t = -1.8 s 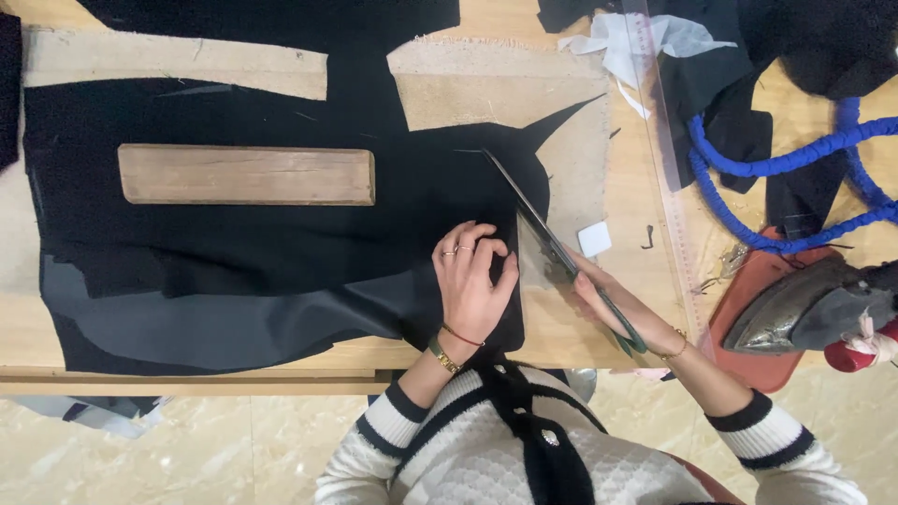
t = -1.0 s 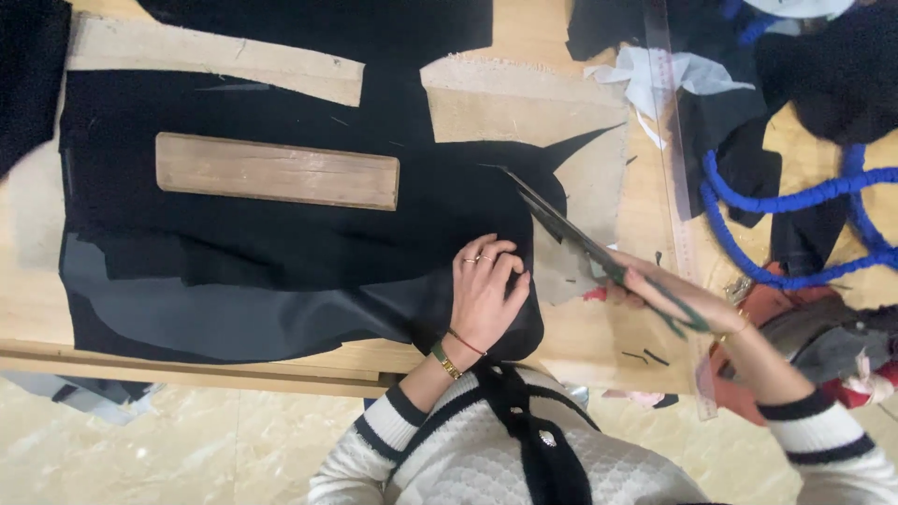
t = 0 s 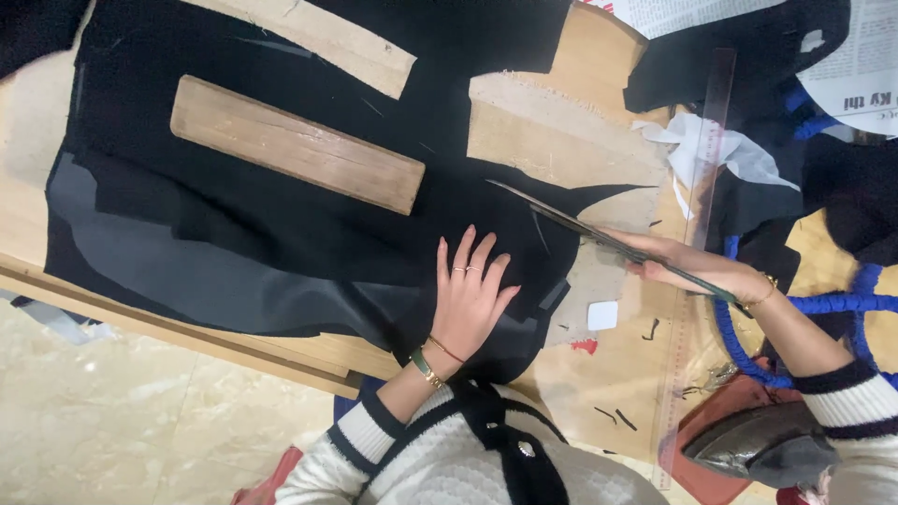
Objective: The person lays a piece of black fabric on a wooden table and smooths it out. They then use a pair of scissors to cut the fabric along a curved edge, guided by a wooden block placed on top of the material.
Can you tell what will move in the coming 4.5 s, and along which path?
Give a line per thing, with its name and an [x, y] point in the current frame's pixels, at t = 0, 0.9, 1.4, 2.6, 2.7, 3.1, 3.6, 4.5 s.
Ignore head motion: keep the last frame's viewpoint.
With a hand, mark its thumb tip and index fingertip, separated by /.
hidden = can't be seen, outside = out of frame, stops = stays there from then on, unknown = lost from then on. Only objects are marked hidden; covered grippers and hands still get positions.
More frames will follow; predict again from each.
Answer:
green-handled tailor's scissors: [617, 247] [606, 245] [588, 240] [572, 236] [572, 237] [576, 233] [537, 218] [507, 204]
left hand: [517, 286]/[506, 260] [516, 287]/[505, 264] [514, 287]/[505, 265] [387, 208]/[390, 145] [386, 208]/[390, 144] [386, 208]/[391, 144] [386, 207]/[387, 143] [328, 103]/[332, 105]
right hand: [635, 272]/[599, 231] [626, 269]/[591, 231] [602, 263]/[576, 226] [588, 246]/[562, 229] [586, 248]/[561, 230] [590, 246]/[565, 230] [545, 226]/[527, 205] [512, 226]/[499, 192]

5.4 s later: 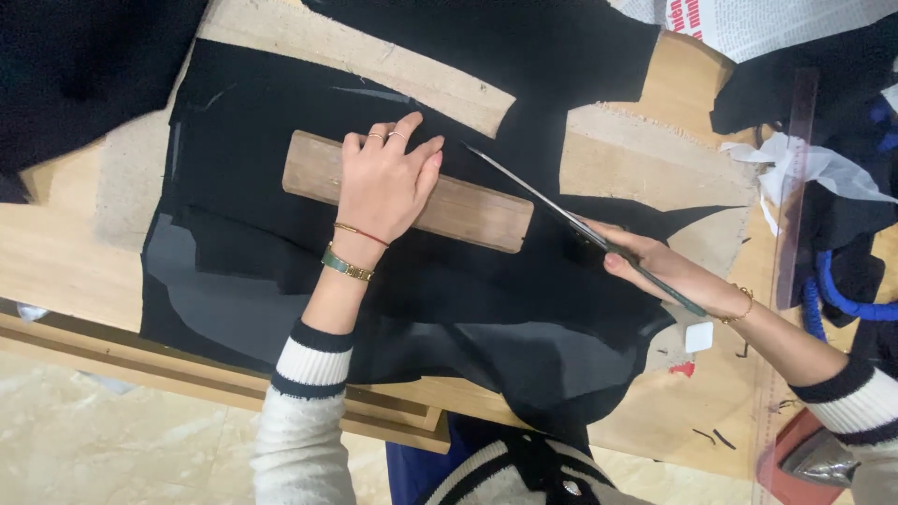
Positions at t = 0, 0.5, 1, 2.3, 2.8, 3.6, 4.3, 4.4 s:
green-handled tailor's scissors: [589, 233] [577, 227] [573, 230] [619, 243] [621, 241] [713, 260] [673, 270] [673, 271]
rectangular wooden block: [407, 191] [407, 191] [407, 191] [375, 195] [327, 191] stops
left hand: [438, 156]/[439, 147] [438, 155]/[436, 141] [436, 153]/[432, 138] [393, 235]/[414, 178] [391, 257]/[396, 178] [606, 238]/[612, 226] [603, 263]/[609, 250] [602, 265]/[610, 257]
right hand: [593, 248]/[577, 220] [574, 237]/[563, 210] [581, 234]/[569, 215] [635, 275]/[607, 233] [641, 273]/[608, 230] [724, 287]/[691, 242] [705, 296]/[663, 307] [707, 298]/[661, 305]

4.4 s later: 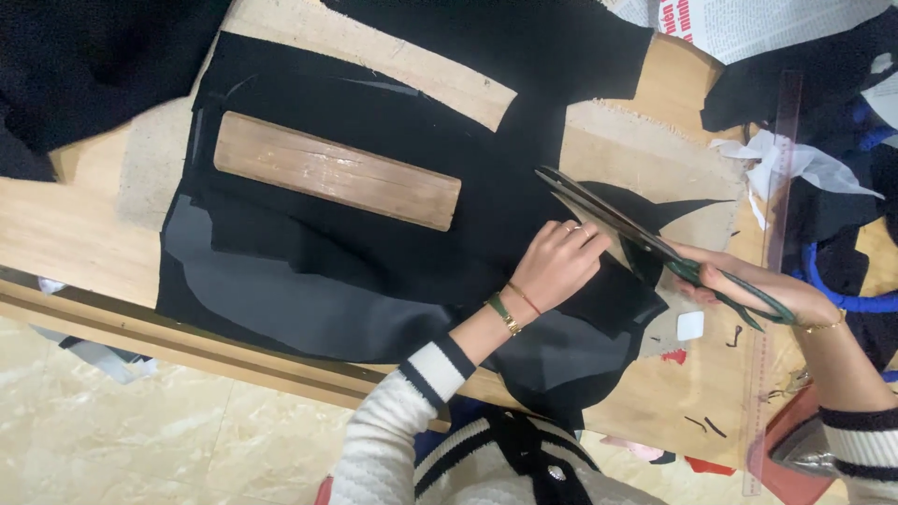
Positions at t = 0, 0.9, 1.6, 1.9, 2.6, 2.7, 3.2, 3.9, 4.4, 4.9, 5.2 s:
green-handled tailor's scissors: [662, 250] [582, 226] [566, 218] [565, 215] [569, 219] [569, 219] [533, 199] [524, 195] [524, 194] [532, 194] [533, 192]
left hand: [597, 249]/[604, 241] [587, 264]/[594, 259] [580, 267]/[593, 261] [579, 267]/[592, 261] [575, 271]/[585, 267] [572, 273]/[584, 269] [570, 279]/[582, 276] stops
right hand: [693, 272]/[651, 283] [596, 237]/[558, 214] [571, 225]/[547, 197] [568, 229]/[551, 196] [579, 226]/[553, 228] [577, 227]/[552, 227] [530, 204]/[521, 185] [521, 202]/[510, 180] [528, 196]/[511, 178] [533, 201]/[519, 185] [539, 207]/[526, 194]

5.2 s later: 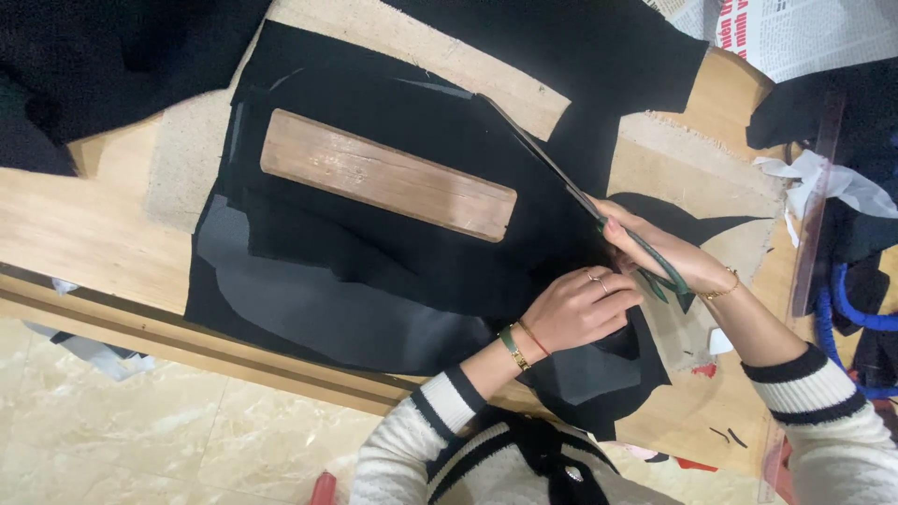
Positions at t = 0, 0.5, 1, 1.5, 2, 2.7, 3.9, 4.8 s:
green-handled tailor's scissors: [589, 206] [579, 200] [613, 163] [587, 127] [590, 134] [593, 132] [563, 120] [521, 113]
left hand: [628, 303]/[637, 300] [627, 303]/[638, 300] [537, 170]/[520, 154] [455, 115]/[417, 102] [421, 104]/[389, 93] [412, 100]/[379, 88] [365, 90]/[337, 80] [351, 92]/[322, 79]
right hand: [601, 223]/[577, 206] [590, 213]/[572, 194] [641, 178]/[585, 162] [618, 150]/[574, 119] [614, 150]/[583, 159] [607, 147]/[600, 168] [584, 137]/[557, 148] [543, 134]/[519, 136]

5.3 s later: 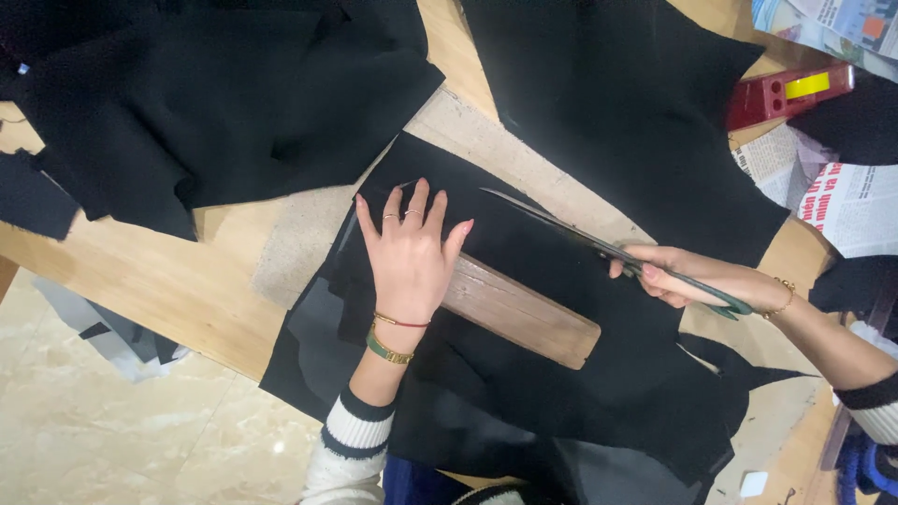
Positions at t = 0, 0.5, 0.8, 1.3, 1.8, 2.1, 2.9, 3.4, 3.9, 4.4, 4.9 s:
green-handled tailor's scissors: [617, 254] [603, 246] [603, 245] [593, 229] [599, 221] [601, 212] [591, 187] [586, 184] [585, 176] [584, 156] [557, 144]
left hand: [470, 216]/[443, 193] [470, 217]/[444, 193] [470, 217]/[444, 192] [470, 216]/[444, 193] [466, 219]/[440, 194] [436, 232]/[418, 203] [421, 254]/[404, 207] stops
right hand: [644, 279]/[614, 284] [631, 269]/[597, 272] [625, 265]/[599, 271] [619, 255]/[583, 248] [614, 245]/[592, 242] [621, 240]/[594, 238] [606, 207]/[588, 217] [610, 203]/[582, 215] [603, 198]/[578, 200] [600, 177]/[587, 170] [583, 162]/[551, 153]

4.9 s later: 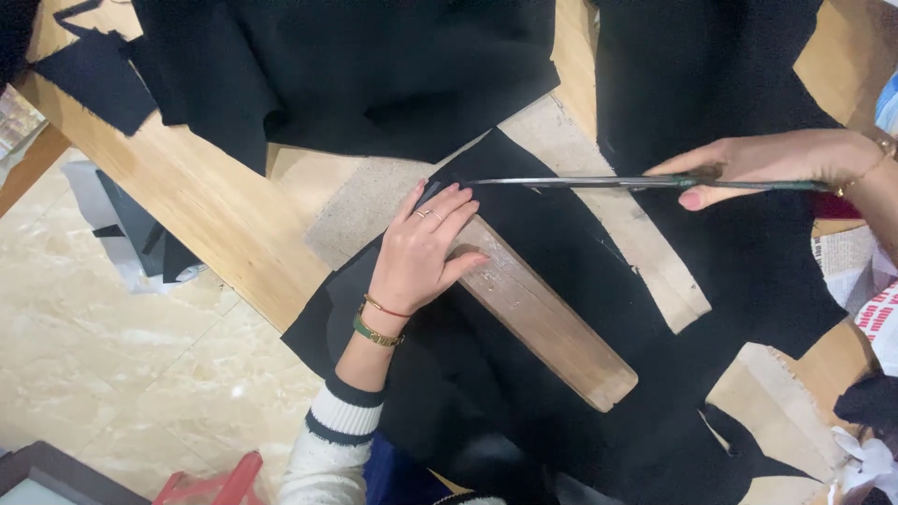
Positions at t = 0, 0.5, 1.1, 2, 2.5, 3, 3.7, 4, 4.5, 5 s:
green-handled tailor's scissors: [651, 181] [655, 164] [657, 161] [648, 159] [652, 217] [615, 266] [597, 281] [593, 288] [586, 288] [568, 281]
left hand: [494, 255]/[477, 203] [494, 255]/[477, 205] [493, 255]/[476, 204] [489, 253]/[469, 207] [480, 240]/[459, 207] stops
right hand: [680, 207]/[638, 188] [681, 179]/[645, 177] [675, 179]/[643, 173] [664, 183]/[638, 174] [675, 245]/[641, 240] [639, 300]/[597, 274] [618, 306]/[590, 316] [611, 308]/[584, 325] [604, 315]/[586, 328] [584, 313]/[572, 322]

